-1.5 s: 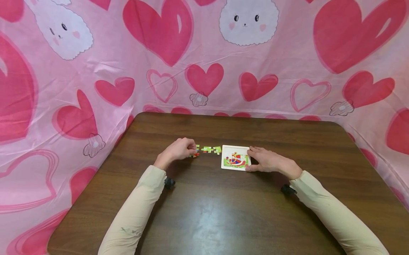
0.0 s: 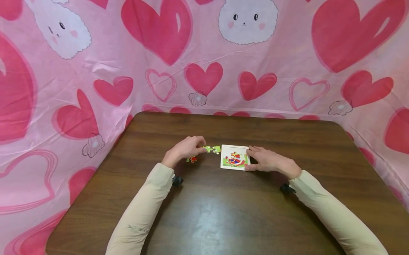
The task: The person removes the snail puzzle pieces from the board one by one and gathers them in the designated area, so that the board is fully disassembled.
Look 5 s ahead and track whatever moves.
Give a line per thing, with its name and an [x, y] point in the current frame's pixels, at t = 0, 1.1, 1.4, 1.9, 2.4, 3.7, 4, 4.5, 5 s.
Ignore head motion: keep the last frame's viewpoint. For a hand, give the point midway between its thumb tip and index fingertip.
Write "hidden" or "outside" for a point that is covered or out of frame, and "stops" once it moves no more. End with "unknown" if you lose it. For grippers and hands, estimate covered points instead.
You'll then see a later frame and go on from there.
multicolored snail shell center puzzle piece: [235, 157] [235, 157] [235, 157] [235, 157] [237, 156] [238, 156] [238, 156] [234, 154] [221, 158]
left hand: [206, 150] [231, 150] [235, 152] [237, 154] [236, 156] [239, 153] [240, 153] [234, 149] [222, 151]

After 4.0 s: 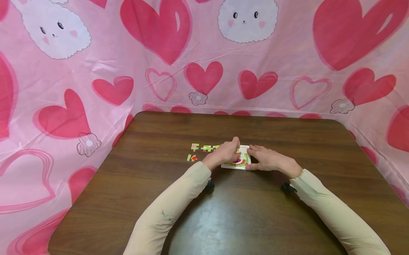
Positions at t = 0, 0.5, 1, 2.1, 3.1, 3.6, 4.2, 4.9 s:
multicolored snail shell center puzzle piece: [238, 156] [234, 153] [221, 157] [206, 160] stops
left hand: [240, 152] [235, 149] [222, 150] [206, 156] [218, 147] [233, 150] [243, 152] [244, 157]

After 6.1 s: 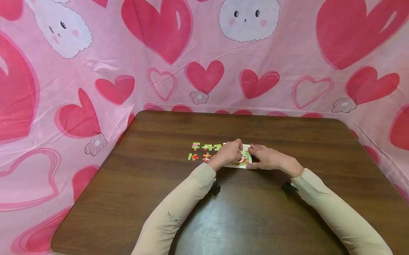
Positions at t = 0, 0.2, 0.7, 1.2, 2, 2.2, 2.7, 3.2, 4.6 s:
green and cream edge puzzle piece: [245, 155] [244, 155] [240, 155] [226, 154] [217, 158] stops
left hand: [242, 153] [242, 153] [238, 152] [224, 152] [215, 157] [215, 158] [214, 155] [222, 152] [231, 160]

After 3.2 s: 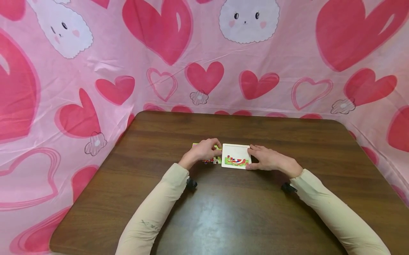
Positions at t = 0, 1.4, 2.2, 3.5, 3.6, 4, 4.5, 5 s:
green corner puzzle piece with dark red patch: [228, 161] [228, 159] [215, 157] [189, 166] stops
left hand: [221, 152] [231, 160] [217, 153] [190, 163] [190, 163] [190, 164] [194, 160] [211, 154]

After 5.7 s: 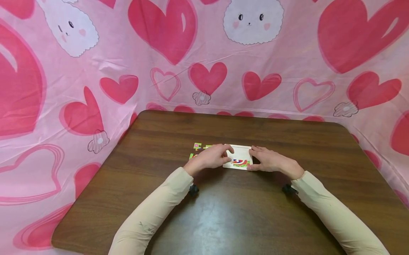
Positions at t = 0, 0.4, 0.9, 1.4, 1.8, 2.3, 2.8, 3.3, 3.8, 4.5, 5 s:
red striped shell edge puzzle piece: [238, 162] [238, 162] [238, 162] [238, 162] [240, 164] [241, 164] [240, 164] [240, 164] [239, 165] [221, 162] [210, 165]
left hand: [233, 158] [239, 158] [239, 160] [240, 163] [237, 164] [241, 163] [242, 161] [241, 162] [240, 161] [223, 158] [213, 163]

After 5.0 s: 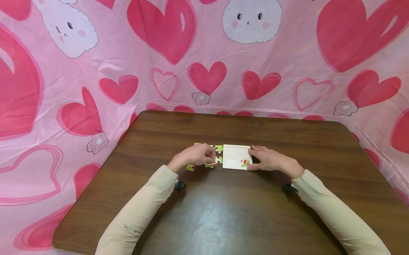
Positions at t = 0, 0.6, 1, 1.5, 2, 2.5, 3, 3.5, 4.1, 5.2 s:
green corner puzzle piece with red and orange spots: [245, 163] [245, 163] [245, 163] [245, 163] [245, 163] [245, 163] [245, 163] [247, 163] [245, 163] [225, 167]
left hand: [212, 163] [207, 167] [209, 166] [219, 161] [234, 157] [243, 159] [246, 161] [245, 164] [246, 159] [226, 163]

